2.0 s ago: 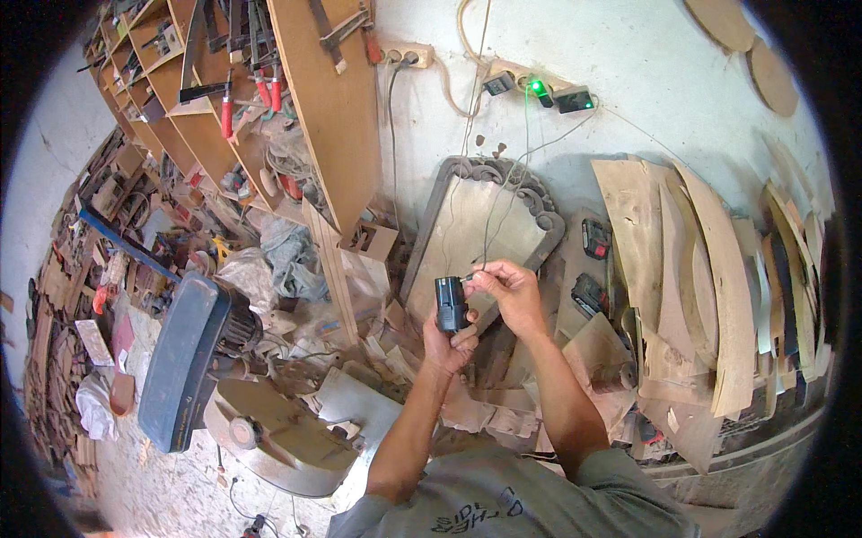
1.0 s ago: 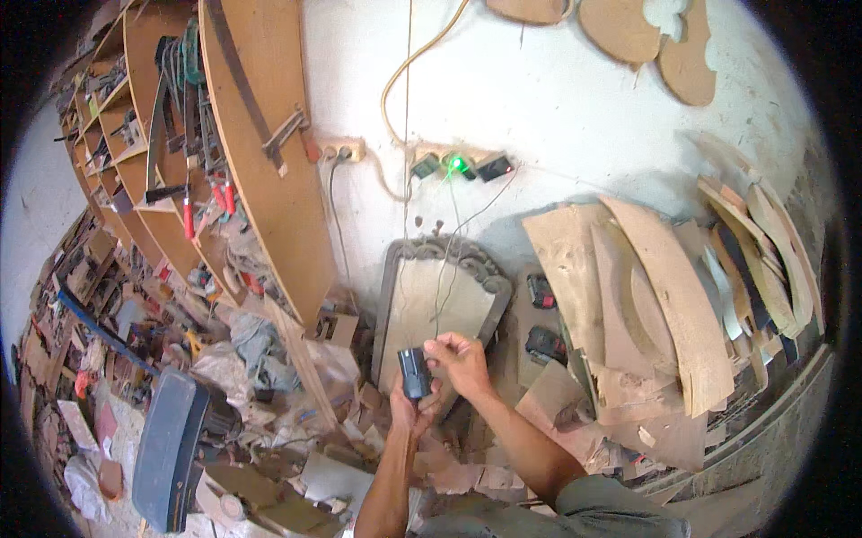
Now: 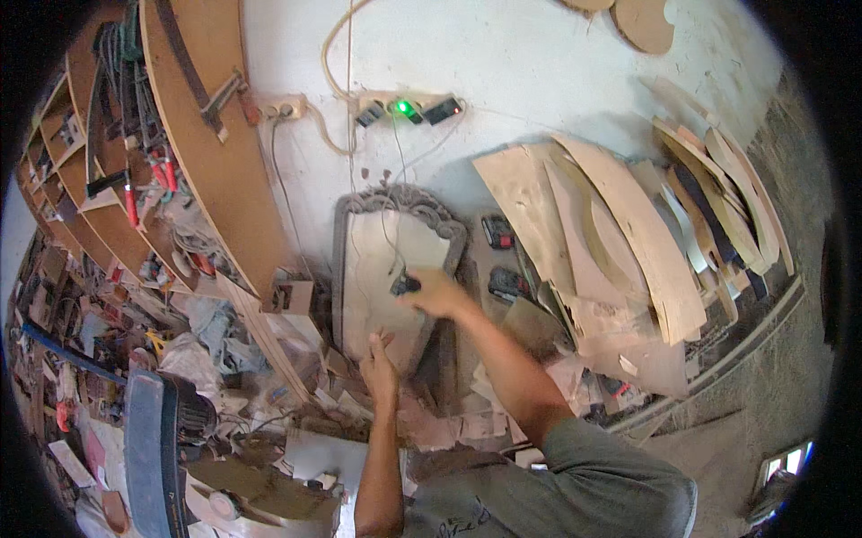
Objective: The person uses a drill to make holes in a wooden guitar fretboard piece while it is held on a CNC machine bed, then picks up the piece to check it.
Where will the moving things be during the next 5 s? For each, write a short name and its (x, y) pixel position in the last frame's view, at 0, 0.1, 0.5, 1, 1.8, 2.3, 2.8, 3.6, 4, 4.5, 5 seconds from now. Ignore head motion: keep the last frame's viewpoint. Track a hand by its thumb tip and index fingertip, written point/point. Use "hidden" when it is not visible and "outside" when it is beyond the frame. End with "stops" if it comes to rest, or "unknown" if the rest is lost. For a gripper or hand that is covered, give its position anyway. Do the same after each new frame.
small black battery pack: (404, 284) (422, 264) (475, 229) hidden hidden hidden hidden hidden hidden hidden hidden
thin black charger cable: (404, 182) (397, 182) (407, 164) (426, 166) (426, 166) (426, 166) hidden hidden hidden hidden hidden
long thin drill bit: hidden hidden hidden hidden (393, 453) (411, 488) hidden hidden (441, 441) (425, 496) outside
left hand: (371, 338)/(381, 334) (373, 353)/(385, 350) (381, 402)/(398, 405) (380, 421)/(401, 425) (362, 436)/(398, 424) (401, 479)/(416, 472) (434, 516)/(441, 512) (433, 432)/(435, 422) (433, 438)/(441, 435) (433, 504)/(440, 493) outside
right hand: (401, 299)/(408, 276) (427, 277)/(431, 259) (490, 249)/(498, 242) (505, 251)/(512, 245) (395, 252)/(405, 249) (381, 417)/(384, 412) (465, 503)/(465, 493) (490, 492)/(491, 485) (495, 480)/(494, 472) (487, 512)/(486, 505) outside

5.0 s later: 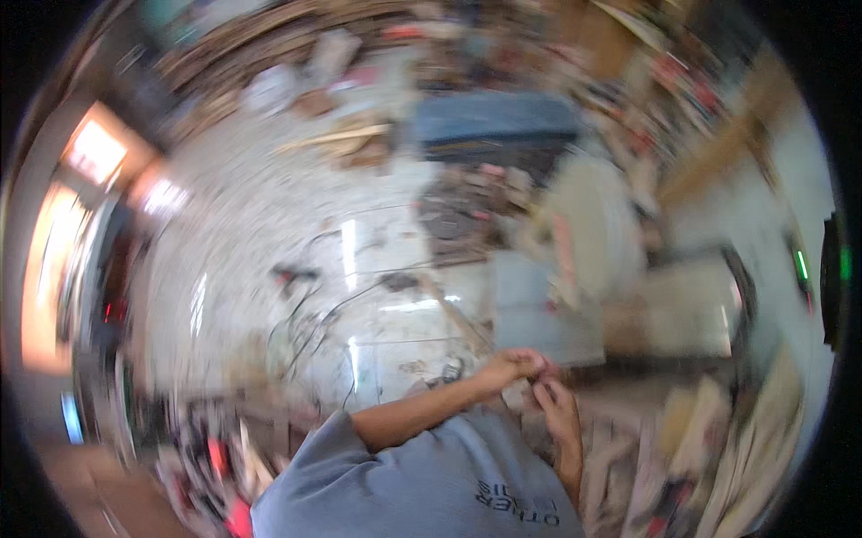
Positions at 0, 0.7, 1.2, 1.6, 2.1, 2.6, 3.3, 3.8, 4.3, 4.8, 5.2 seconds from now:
long thin drill bit: (536, 381) (357, 335) (288, 340) (254, 350) (244, 376) (255, 361) (304, 260) (297, 215) (293, 179) (313, 141) (330, 122)
left hand: (538, 362)/(547, 367) (350, 347)/(353, 345) (286, 352)/(292, 354) (250, 363)/(259, 365) (241, 389)/(247, 388) (247, 368)/(252, 368) (290, 258)/(293, 259) (291, 244)/(294, 247) (289, 178)/(291, 180) (303, 143)/(306, 144) (319, 123)/(321, 125)
right hand: (536, 386)/(531, 383) (367, 327)/(374, 327) (283, 322)/(295, 325) (248, 337)/(264, 333) (245, 370)/(255, 365) (256, 357)/(267, 356) (312, 265)/(319, 267) (305, 256)/(311, 261) (300, 174)/(302, 186) (316, 141)/(319, 145) (338, 117)/(340, 124)

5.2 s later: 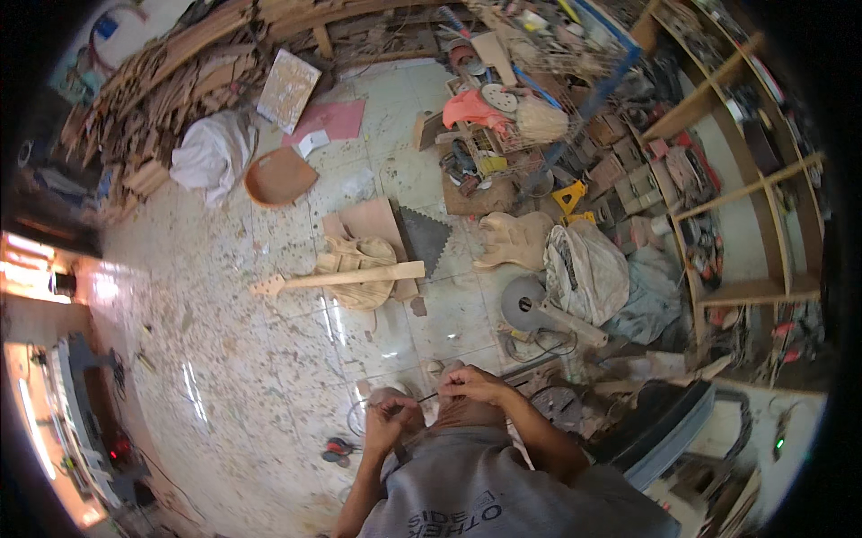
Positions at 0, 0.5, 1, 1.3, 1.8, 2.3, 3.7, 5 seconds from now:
long thin drill bit: (427, 397) (476, 359) (461, 351) (463, 325) hidden hidden hidden hidden
orange and black cordless drill: (465, 178) (465, 178) (465, 178) (465, 178) (465, 178) (472, 187) (374, 341) outside
left hand: (412, 406)/(414, 406) (457, 356)/(460, 357) (450, 349)/(453, 355) (453, 323)/(457, 328) (412, 342)/(423, 347) (410, 340)/(407, 348) (342, 358)/(355, 341) outside
right hand: (442, 391)/(443, 396) (488, 358)/(491, 375) (465, 347)/(476, 359) (465, 323)/(478, 333) (467, 236)/(475, 239) (469, 183)/(474, 171) (352, 305)/(354, 319) (347, 523)/(335, 528)

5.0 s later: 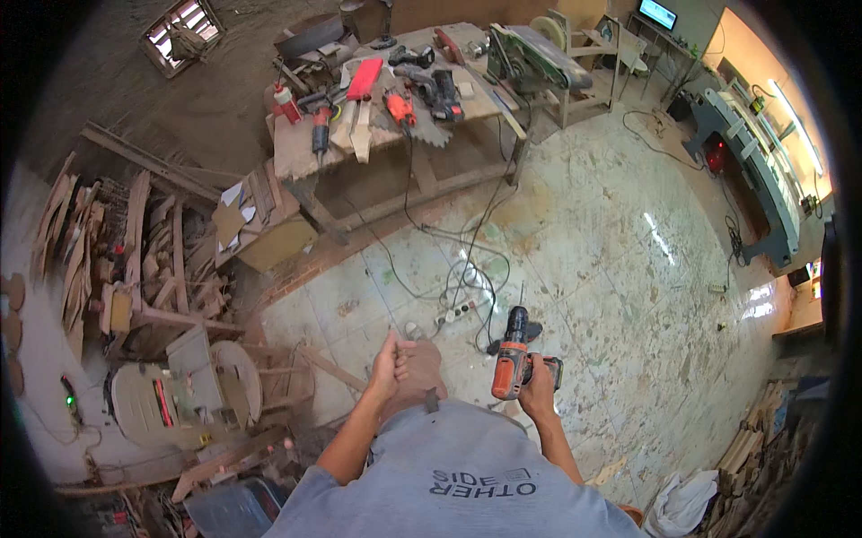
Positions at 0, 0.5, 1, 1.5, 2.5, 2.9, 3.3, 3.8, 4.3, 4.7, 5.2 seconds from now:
orange and black cordless drill: (513, 363) (484, 140) (474, 64) (467, 73) stops
dark grey cordless drill: (411, 56) (411, 56) (411, 56) (411, 56) (401, 23) (365, 46) (312, 97) (279, 130) (234, 172) (198, 192) (191, 176)
short metal driver bit: hidden hidden hidden hidden hidden hidden hidden (237, 149) (164, 221) (135, 243) (118, 240)
left hand: (389, 332)/(412, 345) (314, 231)/(328, 241) (328, 230)/(334, 238) (342, 207)/(347, 219) (336, 91)/(342, 98) (326, 48)/(343, 50) (281, 95)/(290, 96) (222, 148)/(239, 138) (159, 221)/(166, 223) (135, 242)/(137, 244) (118, 240)/(118, 243)
right hand: (514, 376)/(527, 363) (491, 164)/(501, 150) (472, 78)/(472, 81) (462, 79)/(476, 86) (401, 35)/(400, 35) (370, 70)/(366, 71) (317, 120)/(316, 122) (291, 137)/(291, 152) (243, 178)/(247, 187) (205, 198)/(212, 201) (196, 185)/(201, 187)

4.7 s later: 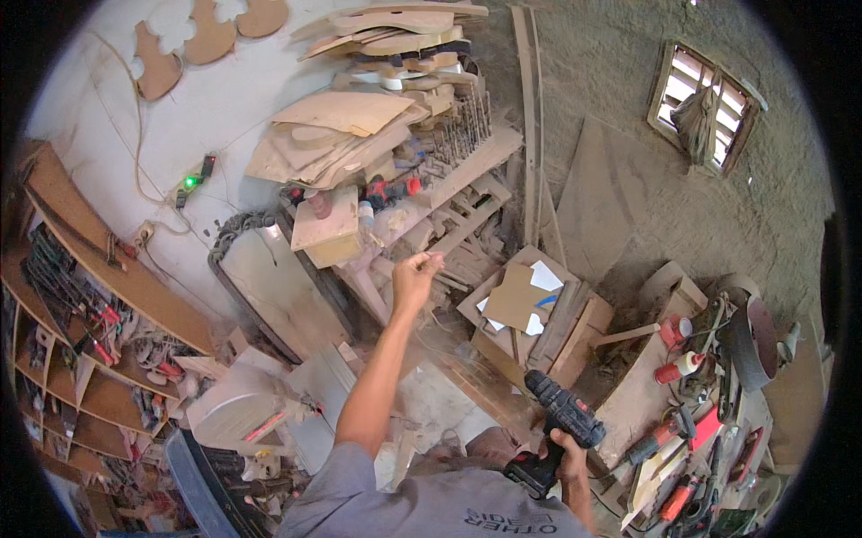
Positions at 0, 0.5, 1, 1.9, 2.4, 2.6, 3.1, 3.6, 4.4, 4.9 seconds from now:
long thin drill bit: hidden hidden hidden hidden (488, 198) (533, 231) (609, 325) (639, 494) outside outside
dark grey cordless drill: (562, 416) (578, 353) (579, 319) (555, 287) (549, 285) (556, 303) (581, 409) outside outside outside
short metal driver bit: (439, 258) (425, 182) hidden hidden hidden hidden hidden hidden hidden hidden
left hand: (440, 260)/(439, 260) (424, 183)/(421, 183) (427, 173)/(426, 171) (419, 172)/(418, 167) (492, 185)/(500, 180) (532, 220)/(552, 223) (612, 303)/(631, 313) (651, 479)/(654, 497) outside outside
right hand: (555, 435)/(551, 426) (568, 367)/(564, 363) (569, 330)/(569, 329) (543, 298)/(547, 295) (533, 291)/(542, 289) (539, 305)/(563, 303) (561, 409)/(564, 402) outside/(559, 526) outside outside

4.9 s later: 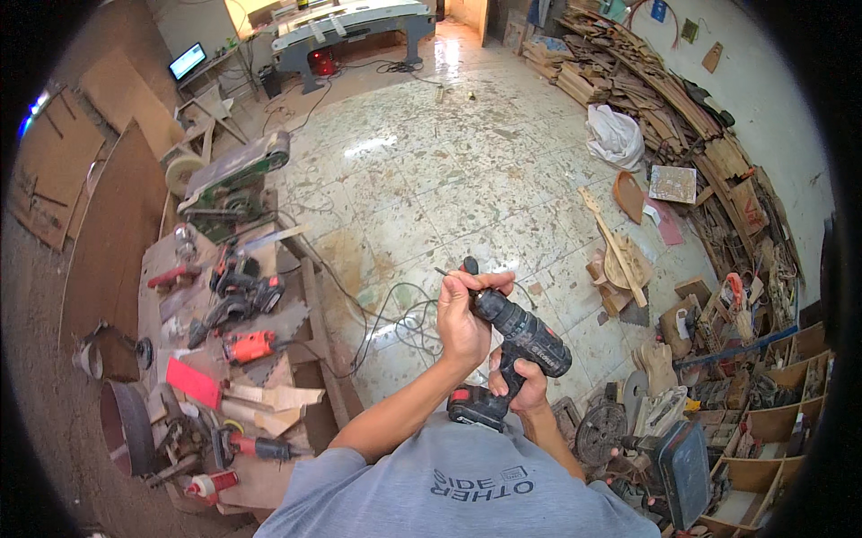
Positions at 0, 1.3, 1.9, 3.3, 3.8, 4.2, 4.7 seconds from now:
long thin drill bit: (451, 277) (424, 70) (386, 27) (350, 10) (347, 7) stops
dark grey cordless drill: (521, 339) (449, 88) (406, 39) (365, 11) (362, 5) (361, 2) (356, 1)
left hand: (448, 275)/(474, 285) (423, 65)/(433, 67) (386, 23)/(392, 24) (359, 6)/(361, 6) (356, 4)/(356, 4) (354, 2)/(354, 3) (342, 3)/(345, 3)
right hand: (521, 364)/(497, 359) (437, 104)/(444, 105) (403, 48)/(407, 43) (368, 14)/(366, 10) (366, 7)/(361, 4) (363, 3)/(358, 1) (359, 4)/(356, 5)

